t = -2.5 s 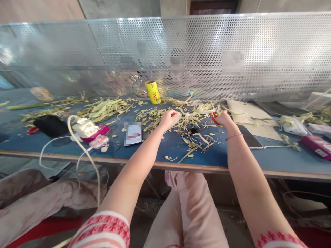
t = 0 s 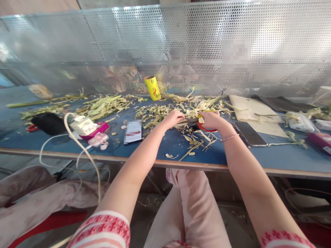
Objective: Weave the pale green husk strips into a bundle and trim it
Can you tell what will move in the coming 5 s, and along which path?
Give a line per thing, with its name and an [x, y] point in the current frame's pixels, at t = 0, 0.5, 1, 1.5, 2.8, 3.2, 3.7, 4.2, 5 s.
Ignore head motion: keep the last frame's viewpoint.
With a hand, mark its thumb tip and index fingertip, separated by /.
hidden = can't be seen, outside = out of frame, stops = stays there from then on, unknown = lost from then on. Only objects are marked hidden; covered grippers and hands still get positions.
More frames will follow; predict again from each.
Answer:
right hand: [200, 123]/[197, 114] [199, 124]/[197, 115] [199, 123]/[198, 115] [198, 124]/[198, 118] [199, 127]/[199, 118] [197, 129]/[198, 119] [198, 129]/[198, 120] [197, 129]/[198, 122] [197, 128]/[201, 125]

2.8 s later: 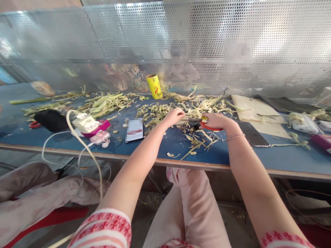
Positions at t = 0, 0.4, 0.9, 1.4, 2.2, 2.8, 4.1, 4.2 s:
right hand: [201, 126]/[201, 117] [198, 128]/[200, 119] [200, 128]/[199, 120] [199, 128]/[200, 121] [199, 128]/[202, 125] stops

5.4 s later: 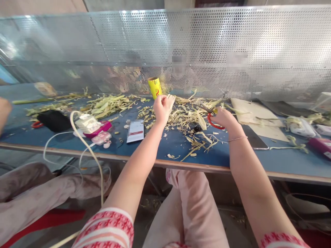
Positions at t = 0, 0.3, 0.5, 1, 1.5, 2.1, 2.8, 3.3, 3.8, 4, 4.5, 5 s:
pale green husk bundle: [170, 103] [168, 109] [173, 114] [185, 123] [188, 123] [186, 123] [184, 125] [184, 124] [183, 123] [189, 124] [190, 125] [187, 123]
red and yellow handled scissors: [213, 114] [216, 121] [218, 127] stops
left hand: [167, 98]/[168, 98] [162, 92]/[162, 92] [168, 95]/[169, 95] [186, 109]/[187, 107] [191, 113]/[190, 114] [189, 111]/[187, 113] [191, 111]/[186, 115] [189, 110]/[187, 113] [186, 108]/[185, 111] [190, 111]/[190, 113] [191, 112]/[189, 115] [186, 111]/[184, 113]

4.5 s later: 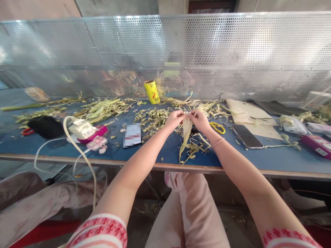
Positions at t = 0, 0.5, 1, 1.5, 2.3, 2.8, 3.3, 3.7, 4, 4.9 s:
pale green husk bundle: [187, 127] [184, 125] [184, 125] [186, 127] [178, 123] [189, 127] [185, 123] stops
left hand: [187, 114]/[186, 117] [182, 113]/[181, 115] [183, 112]/[182, 113] [187, 114]/[186, 116] [176, 109]/[175, 113] [192, 119]/[189, 119] [186, 116]/[185, 115] [186, 116]/[185, 115] [184, 117]/[185, 115] [187, 115]/[186, 115]
right hand: [188, 115]/[190, 116] [186, 117]/[187, 117] [188, 114]/[190, 116] [187, 116]/[190, 116] [185, 121]/[187, 121] [191, 113]/[193, 115] [187, 118]/[192, 114] [190, 115]/[192, 115] [191, 114]/[193, 114] [188, 116]/[192, 112]

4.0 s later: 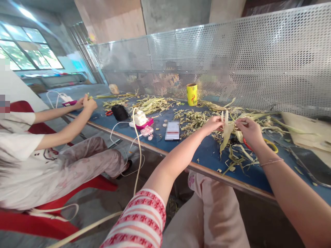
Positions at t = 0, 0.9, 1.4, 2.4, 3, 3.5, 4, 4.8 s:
left hand: [225, 124]/[227, 122] [229, 123]/[228, 123] [228, 123]/[226, 122] [230, 123]/[228, 123] [224, 119]/[222, 121] [231, 121]/[227, 124] [231, 127]/[227, 127] [227, 126]/[226, 127]
right hand: [234, 122]/[235, 123] [231, 124]/[236, 120] [230, 125]/[232, 125] [227, 124]/[230, 126] [226, 129]/[228, 128] [226, 125]/[229, 127] [231, 124]/[233, 126] [229, 126]/[231, 127]

